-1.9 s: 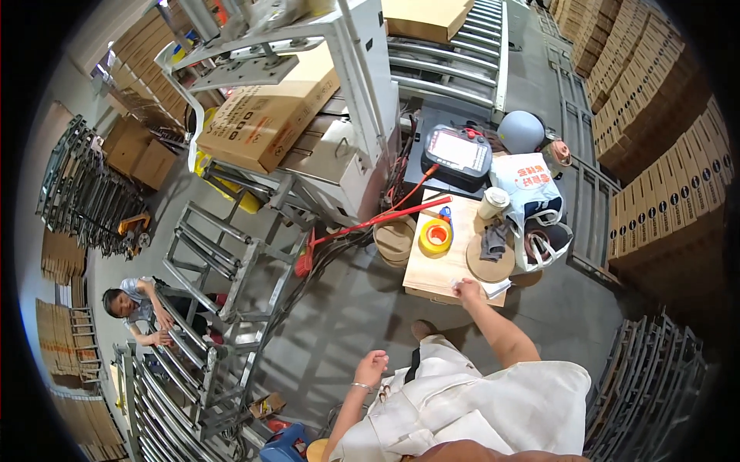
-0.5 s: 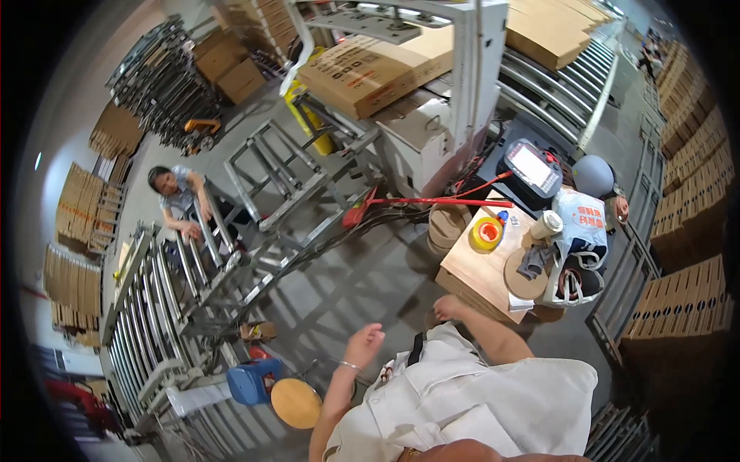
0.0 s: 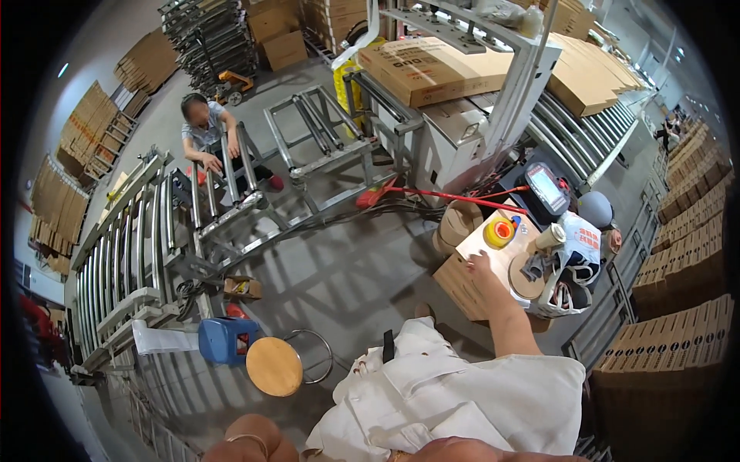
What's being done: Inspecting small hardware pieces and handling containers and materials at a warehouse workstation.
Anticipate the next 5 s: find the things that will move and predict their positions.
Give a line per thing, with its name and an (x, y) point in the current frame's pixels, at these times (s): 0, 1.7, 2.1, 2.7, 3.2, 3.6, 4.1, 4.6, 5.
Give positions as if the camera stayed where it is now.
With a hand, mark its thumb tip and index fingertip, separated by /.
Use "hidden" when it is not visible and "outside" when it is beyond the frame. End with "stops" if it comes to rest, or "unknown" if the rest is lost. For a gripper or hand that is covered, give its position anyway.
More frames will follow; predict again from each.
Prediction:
right hand: (470, 257)/(477, 250) (364, 287)/(365, 288) (325, 314)/(334, 316) (417, 376)/(417, 374) (437, 376)/(440, 379) (479, 355)/(482, 354) (517, 294)/(534, 285) (547, 248)/(564, 229) (548, 247)/(562, 226)

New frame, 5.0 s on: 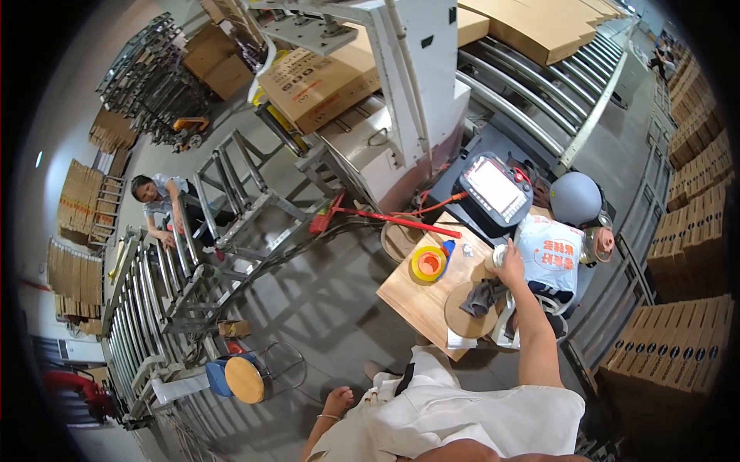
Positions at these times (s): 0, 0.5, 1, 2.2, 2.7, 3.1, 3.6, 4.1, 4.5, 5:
cream insulated tumbler: (496, 260) (493, 263) (493, 255) (360, 376) (294, 422) (287, 427) (293, 403) (288, 401) stops
cream tumbler lid: (502, 254) (499, 257) (497, 248) (358, 378) (273, 442) (264, 452) (249, 450) (244, 446) (235, 442) (244, 435)
left hand: (347, 392)/(350, 390) (354, 400)/(356, 402) (372, 377)/(368, 372) (386, 386)/(351, 341) (323, 432)/(289, 400) (315, 435)/(285, 401) (310, 428)/(273, 391) (308, 423)/(271, 392) stops
right hand: (493, 270)/(511, 240) (497, 270)/(507, 242) (495, 264)/(503, 232) (369, 413)/(311, 372) (301, 450)/(246, 424) (289, 457)/(238, 436) (276, 461)/(222, 433) (267, 457)/(218, 426) (261, 455)/(211, 425) (261, 449)/(221, 410)

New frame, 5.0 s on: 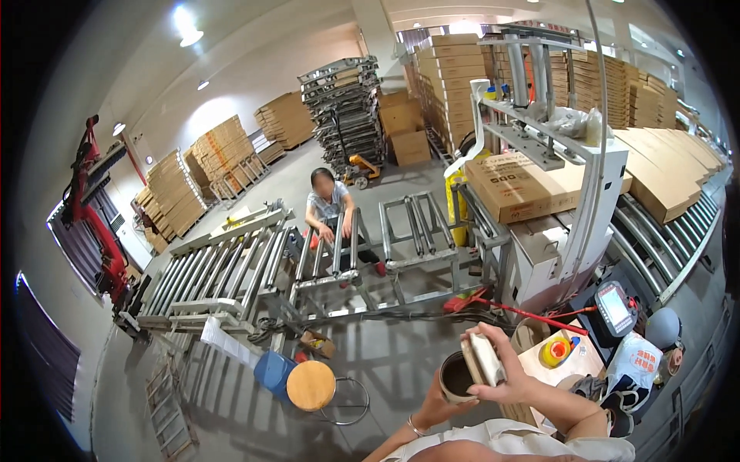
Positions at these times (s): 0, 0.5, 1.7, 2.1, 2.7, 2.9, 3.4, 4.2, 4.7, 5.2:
cream insulated tumbler: (459, 379) (457, 376) (441, 382) (462, 384) (490, 409) (492, 412) (495, 411) (494, 397) (492, 393) (490, 387)
cream tumbler lid: (484, 359) (550, 355) (496, 393) hidden hidden hidden hidden hidden hidden hidden
left hand: (475, 400)/(458, 361) (467, 403)/(452, 363) (447, 432)/(440, 371) (459, 429)/(444, 365) (473, 437)/(481, 358) (475, 442)/(487, 357) (482, 430)/(488, 351) (491, 401)/(486, 346) (490, 387)/(487, 340) (487, 382)/(483, 336)
right hand: (468, 392)/(480, 327) (570, 346)/(537, 344) (508, 375)/(478, 383) (508, 379)/(481, 385) (505, 381)/(483, 385) (504, 381)/(483, 386) (503, 380)/(482, 384) (501, 377)/(479, 382) stops

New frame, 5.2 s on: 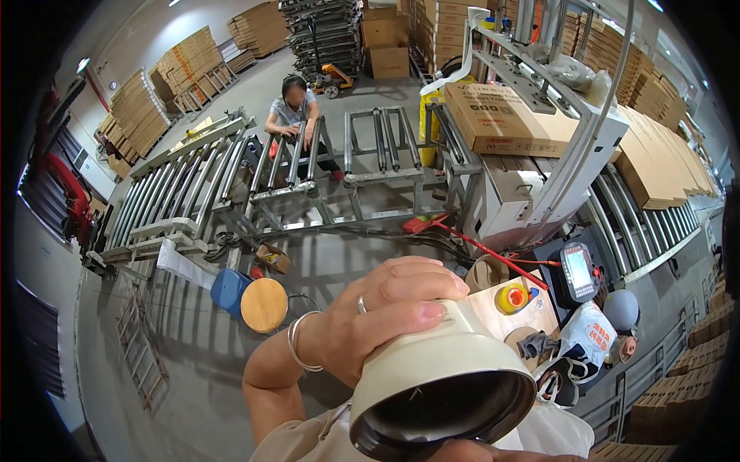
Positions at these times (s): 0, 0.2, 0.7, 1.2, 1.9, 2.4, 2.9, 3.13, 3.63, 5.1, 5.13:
cream insulated tumbler: (441, 375) (444, 376) (441, 379) (435, 389) (436, 395) (434, 386) (429, 379) (428, 377) (426, 371) (393, 329) (393, 329)
left hand: (439, 360)/(441, 310) (444, 363)/(442, 312) (444, 366)/(436, 316) (440, 374)/(437, 331) (444, 384)/(442, 344) (440, 373)/(435, 338) (437, 367)/(427, 332) (434, 366)/(428, 330) (431, 354)/(426, 326) (395, 357)/(379, 307) (395, 357)/(379, 309)
right hand: (451, 318)/(426, 321) (452, 318)/(426, 321) (453, 318)/(427, 321) (453, 320)/(428, 323) (454, 321)/(429, 325) (456, 321)/(430, 324) (454, 320)/(428, 323) (455, 320)/(429, 323) (455, 319)/(426, 323) (447, 320)/(434, 313) (449, 318)/(437, 307)

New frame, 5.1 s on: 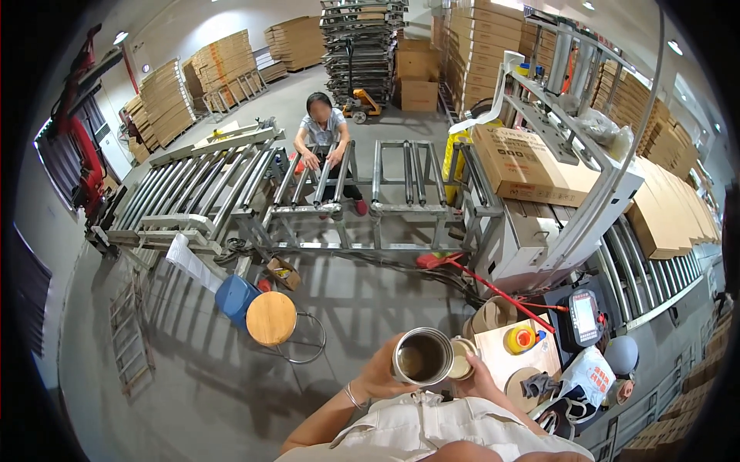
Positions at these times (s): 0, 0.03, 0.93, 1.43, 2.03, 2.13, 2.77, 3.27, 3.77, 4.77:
cream insulated tumbler: (421, 358) (421, 358) (430, 372) (486, 384) (567, 360) (569, 357) (562, 363) stops
cream tumbler lid: (461, 358) (463, 356) (436, 365) (509, 380) (576, 358) (577, 355) (570, 357) (564, 360) stops
left hand: (419, 384)/(410, 336) (419, 385)/(410, 337) (438, 392)/(434, 350) (478, 407)/(491, 368) (410, 396)/(407, 381) (392, 401)/(387, 389) (367, 410)/(358, 401) (368, 405)/(360, 398) (370, 400)/(365, 394) (341, 419)/(344, 424)
right hand: (467, 353)/(454, 346) (471, 351)/(458, 341) (431, 391)/(435, 339) (481, 400)/(501, 358) (555, 368)/(576, 350) (558, 365)/(578, 348) (554, 365)/(573, 351) (552, 364)/(571, 352) (556, 362)/(576, 350) (433, 404)/(432, 402)

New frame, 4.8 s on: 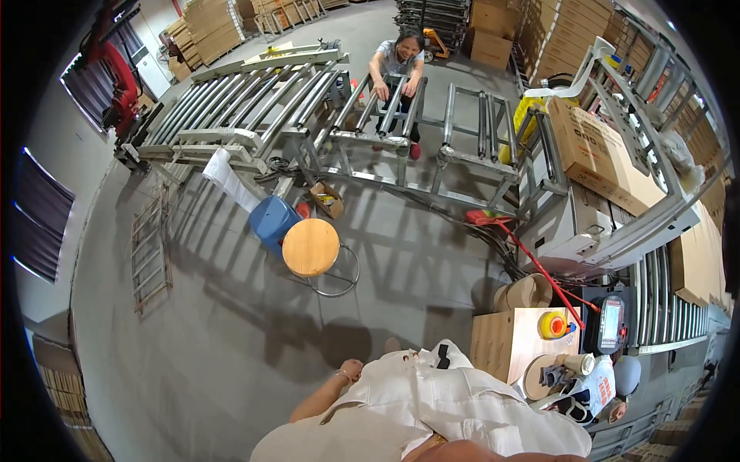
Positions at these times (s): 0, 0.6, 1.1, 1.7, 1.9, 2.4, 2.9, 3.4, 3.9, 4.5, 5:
round wooden-seat stool: (311, 247) (311, 247) (311, 247) (312, 252) (315, 252) (345, 245) (424, 260) (415, 260) (412, 245) hidden hidden
left hand: (361, 365)/(363, 370) (334, 327)/(335, 329) (322, 290)/(320, 291) (294, 263)/(283, 262) (300, 255)/(287, 258) (331, 237)/(313, 240) (410, 266)/(392, 259) (404, 269)/(404, 273) (409, 226)/(402, 232) (394, 226)/(394, 225) (388, 215)/(387, 212)
right hand: (460, 368)/(458, 365) (468, 175)/(457, 170) (346, 236)/(349, 241) (334, 244)/(350, 232) (332, 241)/(348, 230) (363, 240)/(374, 239) (431, 253)/(439, 241) (420, 254)/(426, 253) (428, 236)/(432, 231) (515, 273)/(521, 275) (525, 375)/(530, 388)

